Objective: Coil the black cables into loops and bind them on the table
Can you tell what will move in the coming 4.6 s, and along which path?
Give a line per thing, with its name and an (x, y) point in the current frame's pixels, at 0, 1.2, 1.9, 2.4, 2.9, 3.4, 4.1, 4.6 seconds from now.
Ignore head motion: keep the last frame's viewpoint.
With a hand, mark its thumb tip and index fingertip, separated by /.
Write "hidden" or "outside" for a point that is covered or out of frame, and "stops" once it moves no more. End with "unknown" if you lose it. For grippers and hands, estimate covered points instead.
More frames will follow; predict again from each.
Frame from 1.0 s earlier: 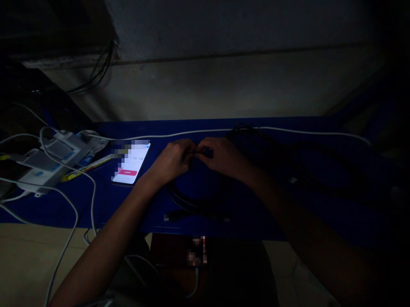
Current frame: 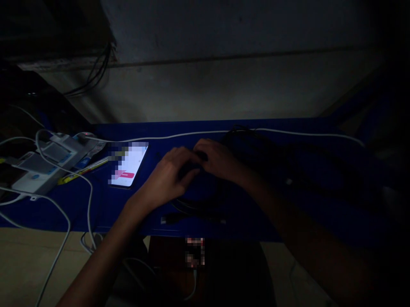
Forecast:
coiled black cable: (194, 186) (192, 181) stops
left hand: (197, 170)/(203, 164) (203, 212)/(208, 200) (201, 208)/(208, 202) (199, 206)/(207, 203) (199, 206)/(207, 201) (198, 204)/(206, 201) (195, 202)/(200, 201) (193, 202)/(197, 201)
right hand: (195, 157)/(194, 158) (197, 155)/(195, 155) (195, 155)/(194, 155) (198, 154)/(195, 154) (199, 154)/(197, 158) (196, 155)/(193, 156) (210, 185)/(199, 176) (200, 211)/(195, 199)

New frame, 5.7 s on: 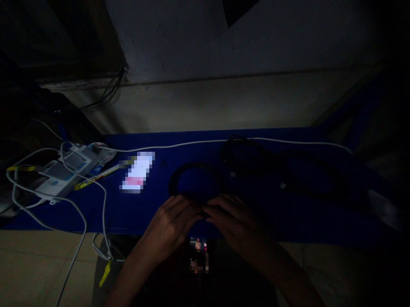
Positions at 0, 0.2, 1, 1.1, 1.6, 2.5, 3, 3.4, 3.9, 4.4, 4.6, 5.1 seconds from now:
coiled black cable: (197, 189) (198, 191) (202, 186) (207, 178) (251, 143) (249, 156) stops
coiled black cable: (311, 176) (311, 176) (311, 176) (311, 176) (311, 176) (315, 171) (350, 132) (331, 155) (199, 198) stops
small black twist tie: (164, 164) (164, 164) (164, 164) (164, 164) (164, 164) (164, 164) (164, 164) (169, 159) (176, 154) (182, 149) (184, 149) (185, 146)
left hand: (200, 218)/(205, 213) (202, 220)/(205, 216) (208, 228)/(211, 228) (218, 223)/(221, 221) (267, 156)/(266, 157) (263, 175)/(263, 166) (262, 174)/(269, 166) (189, 168)/(194, 155) (168, 166)/(178, 163) (179, 152)/(186, 152) (180, 152)/(187, 154) (183, 146)/(187, 142)
right hand: (210, 215)/(201, 210) (215, 216)/(202, 215) (232, 224)/(213, 221) (244, 219)/(223, 216) (279, 161)/(266, 159) (305, 190)/(299, 186) (377, 130)/(363, 136) (339, 199)/(325, 184) (196, 231)/(192, 229) (183, 159)/(184, 153) (185, 158)/(184, 155) (186, 155)/(185, 149)

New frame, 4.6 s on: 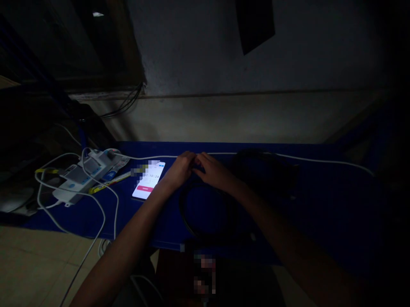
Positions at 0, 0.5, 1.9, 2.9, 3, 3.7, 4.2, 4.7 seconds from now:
left hand: (191, 164)/(198, 166) (194, 158)/(199, 154) (191, 152)/(191, 150) (186, 156)/(191, 153) (187, 156)/(192, 154) (198, 157)/(196, 160) (199, 157)/(197, 159) (198, 154)/(197, 158)
right hand: (195, 170)/(194, 167) (196, 167)/(196, 161) (196, 171)/(193, 171) (200, 163)/(197, 165) (200, 160)/(198, 162) (199, 160)/(199, 160) stops

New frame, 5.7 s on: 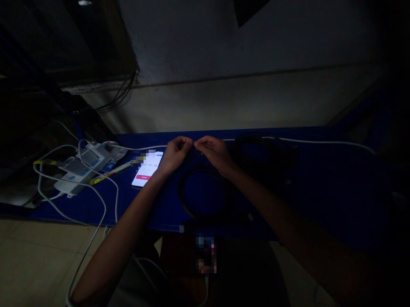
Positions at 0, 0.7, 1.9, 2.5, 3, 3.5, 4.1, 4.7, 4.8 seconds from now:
coiled black cable: (205, 195) (205, 195) (203, 180) (203, 178) (203, 174) stops
small black twist tie: (193, 143) (195, 144) (196, 150) (194, 153) (194, 151) (194, 148) stops
left hand: (192, 141)/(193, 143) (197, 146)/(195, 145) (197, 160)/(191, 160) (194, 156)/(191, 157) (192, 152)/(194, 153) (191, 150)/(195, 150) (192, 150)/(197, 147) stops
right hand: (193, 143)/(196, 145) (196, 141)/(198, 144) (196, 146)/(198, 147) (194, 152)/(196, 152) (197, 150)/(198, 151) stops

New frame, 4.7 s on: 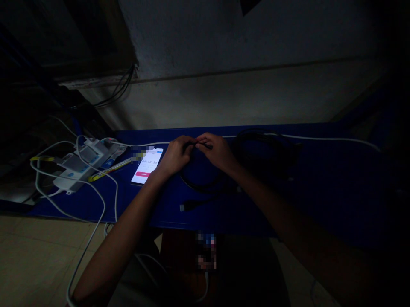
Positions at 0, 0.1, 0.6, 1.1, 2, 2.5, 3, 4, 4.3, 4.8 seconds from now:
right hand: (197, 145)/(195, 142) (197, 145)/(195, 143) (196, 146)/(194, 145) (198, 146)/(197, 148) (197, 147)/(194, 145) (198, 146)/(195, 145) (197, 146)/(196, 146) (197, 147)/(195, 147) (197, 149)/(195, 149) (195, 149)/(195, 151)

